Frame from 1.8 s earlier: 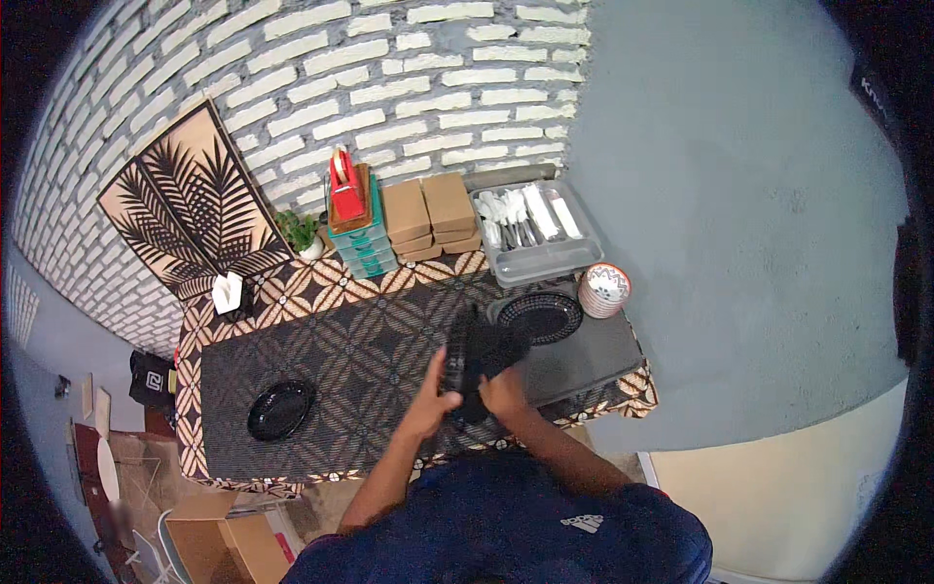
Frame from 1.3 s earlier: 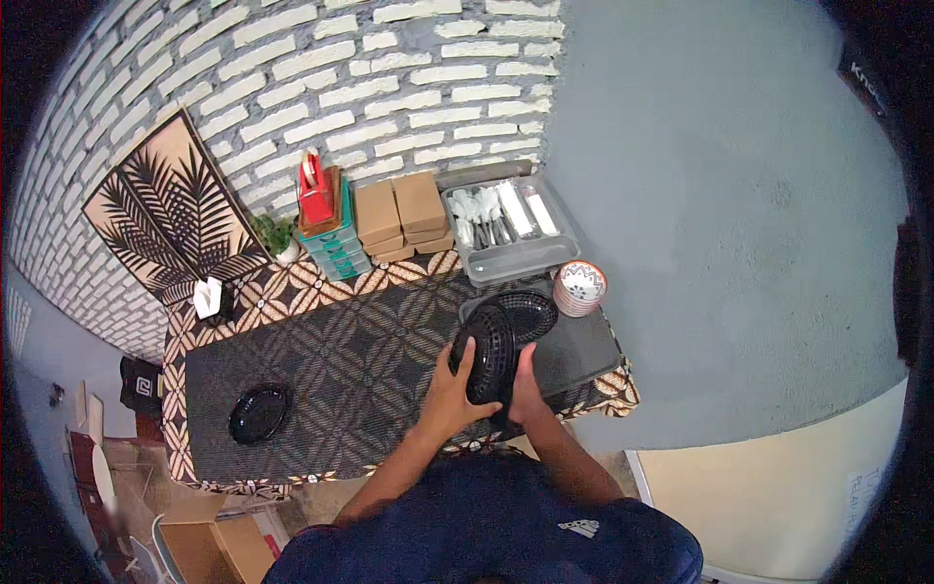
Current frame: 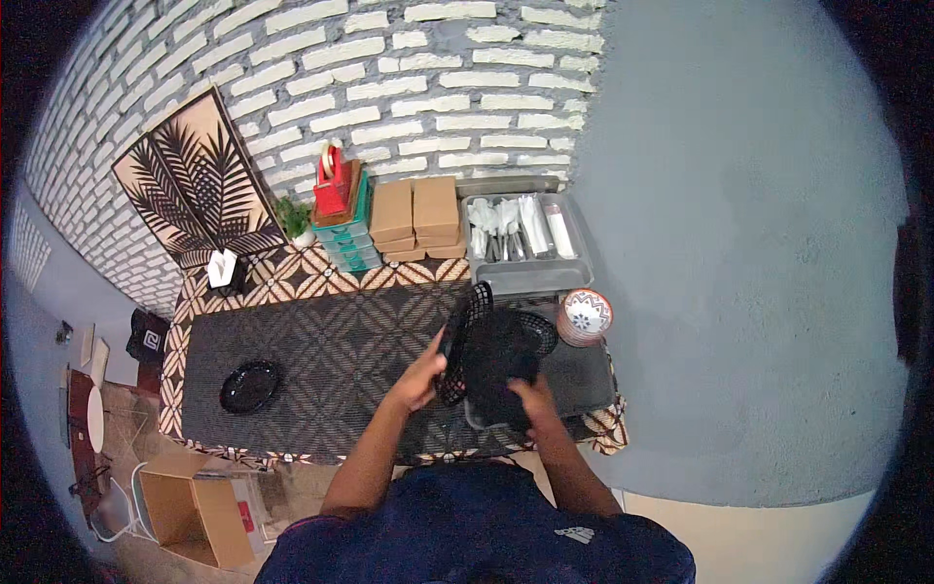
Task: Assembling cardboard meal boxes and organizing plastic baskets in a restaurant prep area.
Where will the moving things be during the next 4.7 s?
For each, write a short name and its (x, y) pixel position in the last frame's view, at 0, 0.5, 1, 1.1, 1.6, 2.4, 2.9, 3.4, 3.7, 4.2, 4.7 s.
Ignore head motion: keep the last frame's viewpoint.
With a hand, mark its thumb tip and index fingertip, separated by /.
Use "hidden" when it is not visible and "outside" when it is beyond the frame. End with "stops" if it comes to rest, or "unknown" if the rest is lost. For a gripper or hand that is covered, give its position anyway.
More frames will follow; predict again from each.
black cloth: (499, 365) (567, 387) (560, 389) (545, 387) (515, 395) (403, 399) (382, 394) (305, 322) (357, 364) (325, 372) (391, 327)
black oval plastic basket: (463, 343) (514, 339) (522, 338) (517, 337) (513, 329) (504, 331) stops
black oval plastic basket: (250, 387) (250, 387) (250, 387) (250, 387) (250, 387) (255, 384) (254, 381) (324, 394) (303, 335) (313, 328) (353, 364)
left hand: (453, 363)/(453, 327) (489, 312)/(490, 331) (504, 353)/(474, 321) (510, 362)/(482, 325) (480, 364)/(493, 335) (269, 411)/(264, 397) (255, 385)/(255, 385) (306, 370)/(321, 358) (281, 347)/(299, 343) (293, 344)/(314, 338) (311, 353)/(328, 331)
right hand: (510, 381)/(518, 369) (580, 397)/(584, 385) (564, 395)/(570, 387) (554, 393)/(558, 384) (523, 402)/(529, 392) (425, 391)/(411, 390) (396, 391)/(392, 385) (305, 354)/(314, 317) (330, 380)/(356, 354) (320, 405)/(344, 380) (366, 342)/(379, 338)

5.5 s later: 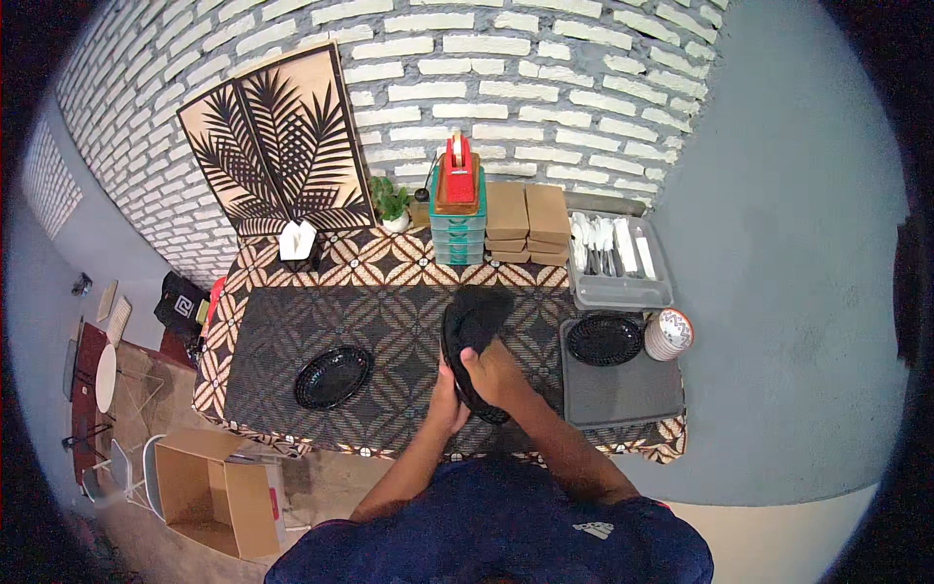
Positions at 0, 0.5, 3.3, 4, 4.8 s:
black cloth: (476, 321) (440, 336) (513, 350) (589, 429) (624, 418)
black oval plastic basket: (470, 365) (474, 371) (478, 370) (614, 373) (605, 340)
left hand: (436, 360)/(452, 343) (441, 359)/(464, 353) (490, 384)/(483, 343) (588, 372)/(596, 334) (587, 349)/(590, 320)
right hand: (454, 363)/(461, 340) (453, 370)/(456, 333) (485, 378)/(487, 376) (613, 404)/(599, 403) (639, 409)/(626, 412)

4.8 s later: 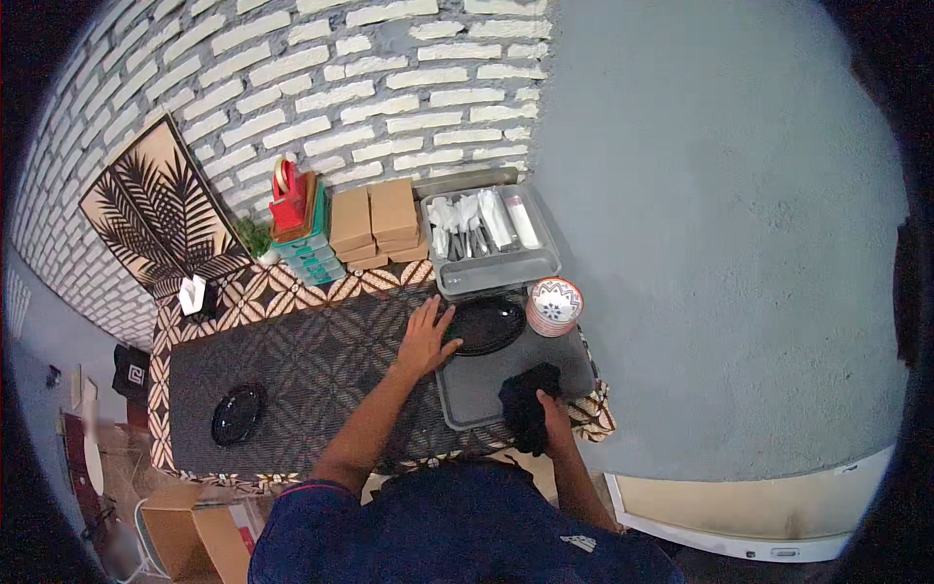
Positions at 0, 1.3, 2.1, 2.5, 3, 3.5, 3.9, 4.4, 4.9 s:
black cloth: (528, 404) (347, 407) (332, 382) (425, 375) (431, 382) (363, 400) (324, 356) (311, 366) (388, 387)
black oval plastic basket: (238, 413) (235, 400) (329, 342) (382, 345) (424, 363) (350, 377) (341, 413) (307, 392) (339, 368)
left hand: (458, 341)/(453, 310) (239, 411)/(240, 409) (297, 368)/(342, 354) (345, 346)/(362, 322) (389, 361)/(407, 349) (314, 373)/(358, 361) (300, 398)/(337, 378) (278, 393)/(310, 376) (313, 370)/(325, 343)
right hand: (541, 392)/(531, 396) (343, 412)/(354, 401) (330, 411)/(327, 378) (431, 347)/(433, 336) (423, 396)/(426, 381) (357, 457)/(340, 411) (304, 406)/(301, 354) (294, 417)/(295, 373) (380, 361)/(368, 341)

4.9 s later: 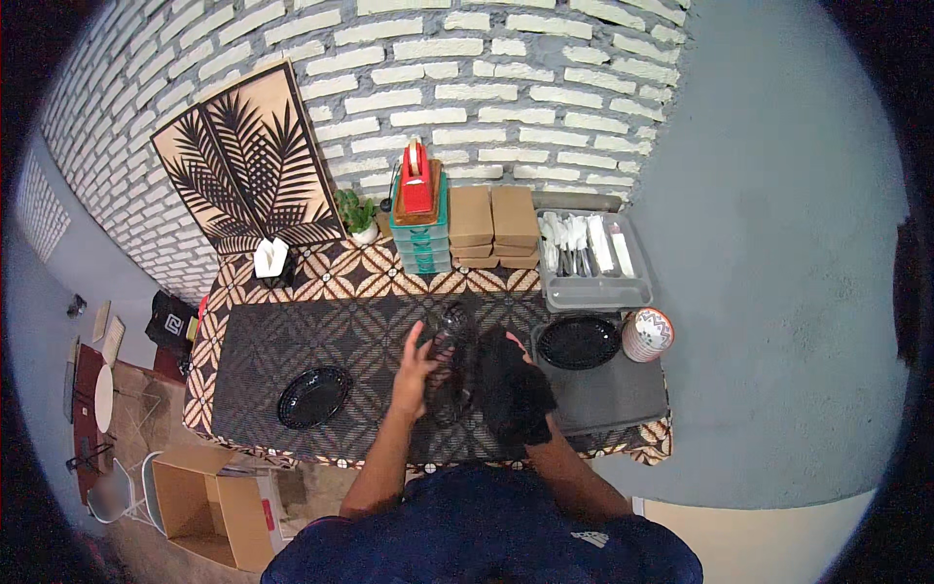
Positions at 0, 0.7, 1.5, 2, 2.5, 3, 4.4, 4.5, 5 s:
black cloth: (512, 388) (471, 343) (543, 433) (574, 398) (618, 430) (593, 427) (416, 343) (412, 364) (516, 331)
black oval plastic basket: (451, 364) (427, 358) (540, 373) (575, 336) stops
black oval plastic basket: (314, 396) (314, 396) (314, 396) (314, 396) (314, 396) (314, 396) (412, 387) (416, 323) (464, 336)
left hand: (424, 362)/(435, 336) (452, 374)/(433, 342) (525, 410)/(532, 370) (550, 369)/(547, 332) (541, 363)/(548, 341) (496, 372)/(487, 351) (391, 371)/(403, 361) (392, 370)/(403, 356) (443, 344)/(459, 330)
right hand: (512, 363)/(495, 342) (447, 379)/(443, 344) (554, 392)/(547, 397) (588, 353)/(581, 365) (623, 398)/(615, 399) (599, 400)/(590, 393) (410, 386)/(416, 355) (398, 412)/(400, 391) (500, 359)/(500, 327)

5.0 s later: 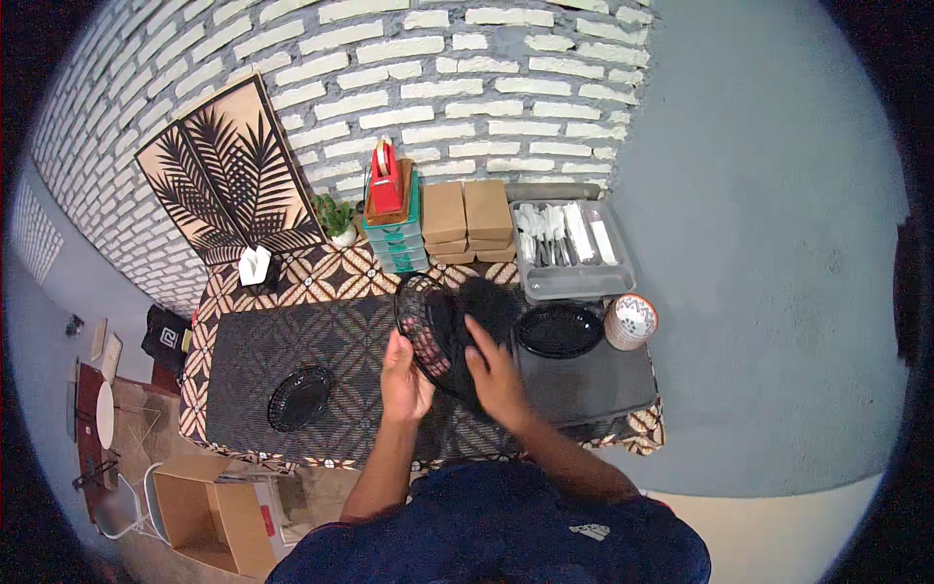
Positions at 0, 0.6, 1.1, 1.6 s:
black cloth: (483, 324) (502, 387) (439, 363) (402, 365)
black oval plastic basket: (432, 331) (462, 362) (424, 405) (385, 433)
left hand: (410, 340)/(426, 325) (417, 341)/(426, 327) (388, 395)/(403, 349) (364, 414)/(372, 370)
right hand: (469, 353)/(467, 321) (506, 356)/(505, 334) (428, 389)/(434, 384) (375, 402)/(388, 365)

